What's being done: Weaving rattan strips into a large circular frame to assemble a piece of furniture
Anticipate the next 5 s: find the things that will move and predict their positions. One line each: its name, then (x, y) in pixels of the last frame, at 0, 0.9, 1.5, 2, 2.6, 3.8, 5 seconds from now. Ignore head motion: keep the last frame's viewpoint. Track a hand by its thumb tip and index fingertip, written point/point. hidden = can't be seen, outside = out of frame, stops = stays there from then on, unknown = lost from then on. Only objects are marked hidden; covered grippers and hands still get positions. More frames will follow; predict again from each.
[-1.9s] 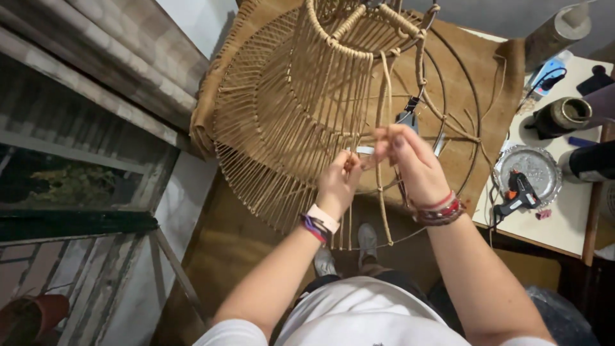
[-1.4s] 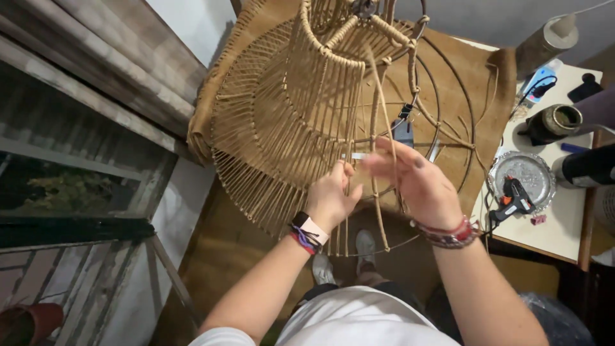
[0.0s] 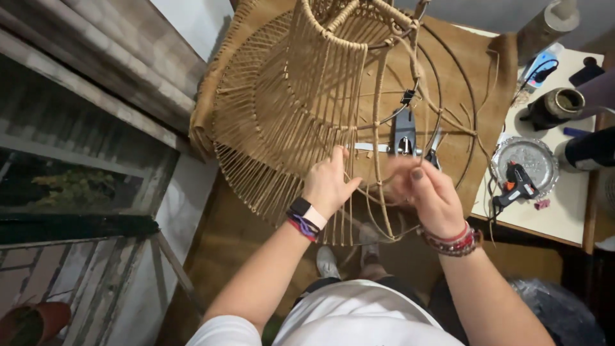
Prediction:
long tan rattan strip: (415, 165) (383, 188) (370, 198) (373, 194) (373, 187) (377, 179) (360, 24)
left hand: (361, 182)/(349, 161) (367, 173)/(371, 170) (347, 158)/(372, 158) (361, 174)/(359, 164) (351, 168)/(341, 146) (346, 165)/(352, 128) (373, 43)/(368, 40)
right hand: (404, 181)/(384, 168) (390, 226)/(395, 228) (391, 163)/(377, 148) (380, 211)/(382, 204) (426, 160)/(398, 137) (385, 188)/(392, 188) (381, 39)/(350, 11)

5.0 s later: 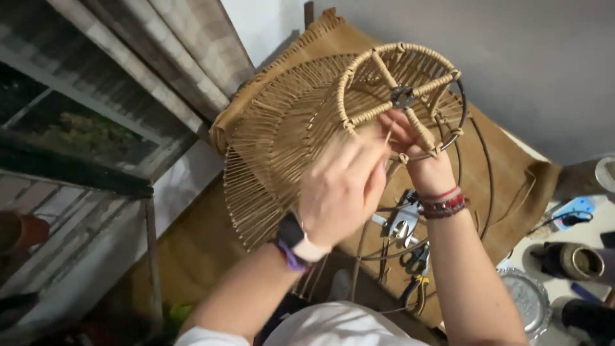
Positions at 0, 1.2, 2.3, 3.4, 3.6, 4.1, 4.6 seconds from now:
long tan rattan strip: (388, 137) (373, 254) (345, 284) (363, 286) (337, 300) (340, 300) (356, 282)
left hand: (387, 169)/(386, 161) (332, 236)/(329, 240) (349, 258)/(359, 266) (351, 272)/(347, 255) (349, 272)/(353, 275) (350, 285)/(348, 258) (353, 272)/(357, 257)
right hand: (406, 154)/(388, 114) (379, 260)/(372, 260) (350, 323)/(357, 326) (376, 294)/(368, 301) (359, 312)/(361, 310) (379, 297)/(366, 287) (373, 298)/(369, 288)

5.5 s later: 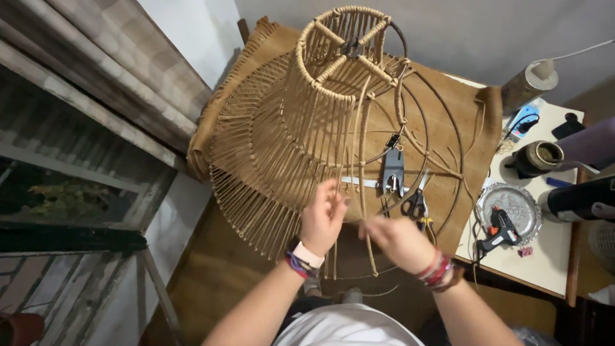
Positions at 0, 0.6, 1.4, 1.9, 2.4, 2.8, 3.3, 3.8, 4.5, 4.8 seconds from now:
long tan rattan strip: (356, 224) (361, 220) (352, 164) (340, 185) (348, 176) (348, 199) (373, 210) (365, 256) stops
left hand: (347, 199)/(340, 185) (338, 189)/(347, 190) (347, 173)/(358, 187) (335, 205)/(341, 193) (360, 204)/(355, 193) (351, 219)/(352, 196) (354, 202)/(359, 204) (353, 213)/(365, 218) (357, 246)/(366, 255) (355, 253)/(342, 259)
right hand: (373, 233)/(369, 231) (378, 232)/(375, 220) (397, 164)/(384, 137) (344, 171)/(350, 169) (344, 172)/(349, 172) (361, 154)/(346, 144) (397, 210)/(383, 218) (440, 251)/(426, 252) (383, 270)/(381, 280) (391, 221)/(381, 221)

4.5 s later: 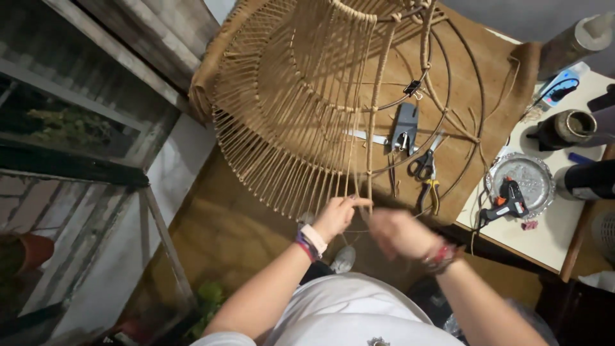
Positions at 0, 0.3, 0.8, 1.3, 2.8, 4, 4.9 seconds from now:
long tan rattan strip: (362, 207) (363, 203) (363, 220) (362, 216) (360, 234) (361, 214) (353, 213)
left hand: (357, 196)/(365, 206) (354, 203)/(340, 208) (353, 203)/(342, 207) (352, 204)/(342, 203) (361, 203)/(354, 220) (345, 177)/(353, 177) (343, 210)/(345, 200)
right hand: (381, 220)/(378, 230) (397, 168)/(386, 167) (406, 177)/(397, 190) (412, 182)/(403, 197) (378, 243)/(378, 241) (385, 208)/(384, 204) (366, 206)/(368, 206)

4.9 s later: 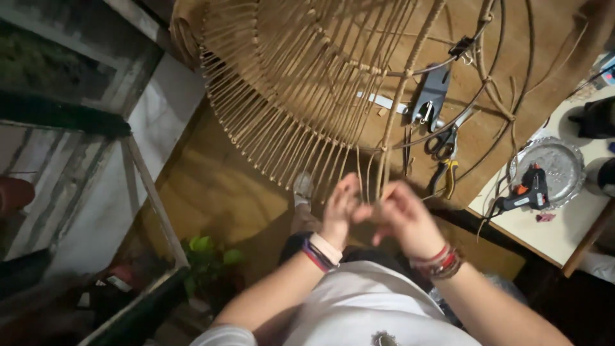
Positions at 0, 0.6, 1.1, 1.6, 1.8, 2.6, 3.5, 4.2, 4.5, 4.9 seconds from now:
long tan rattan strip: (363, 197) (357, 244) (370, 231) (374, 235) (361, 239) (370, 234) (356, 189) (361, 222) (347, 183) (339, 182)
left hand: (350, 189)/(352, 177) (349, 196)/(362, 198) (356, 213)/(355, 215) (355, 215)/(345, 214) (358, 210)/(359, 225) (354, 220)/(345, 219) (350, 203)/(352, 221) (355, 206)/(352, 220) (342, 203)/(346, 214) (327, 206)/(328, 214)
right hand: (383, 196)/(384, 196) (372, 260)/(375, 261) (407, 206)/(398, 225) (421, 187)/(409, 196) (377, 248)/(372, 250) (405, 206)/(389, 210) (376, 209)/(362, 198) (376, 237)/(380, 234) (352, 139)/(367, 78) (345, 74)/(369, 8)

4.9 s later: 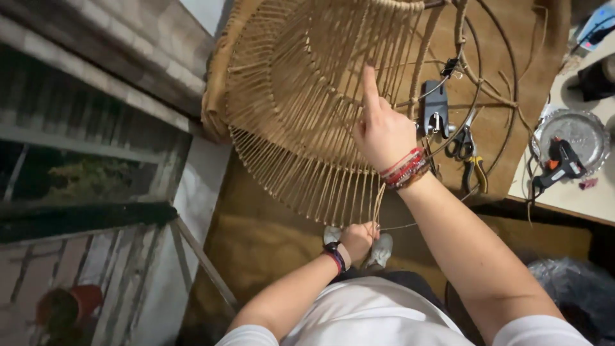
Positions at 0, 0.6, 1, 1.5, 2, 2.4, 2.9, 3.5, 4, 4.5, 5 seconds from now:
long tan rattan strip: (378, 207) (380, 207) (426, 227) (413, 239) (388, 225) (384, 221) (376, 212) (393, 280) (402, 256) (397, 267) (397, 240)
left hand: (374, 231)/(377, 238) (376, 229)/(386, 238) (408, 227)/(401, 235) (395, 228)/(401, 221) (387, 230)/(388, 225) (384, 230)/(385, 224) (372, 200)/(372, 197) (383, 244)/(392, 247) (395, 251)/(382, 259) (390, 254)/(378, 256) (390, 249)/(383, 251)
right hand: (364, 119)/(371, 70) (386, 151)/(404, 114) (420, 198)/(401, 200) (447, 254)/(443, 251) (439, 241)/(432, 237) (421, 223)/(411, 220) (381, 220)/(382, 219) (432, 289)/(427, 292) (410, 264)/(400, 252) (420, 269)/(403, 260) (411, 263)/(403, 260)

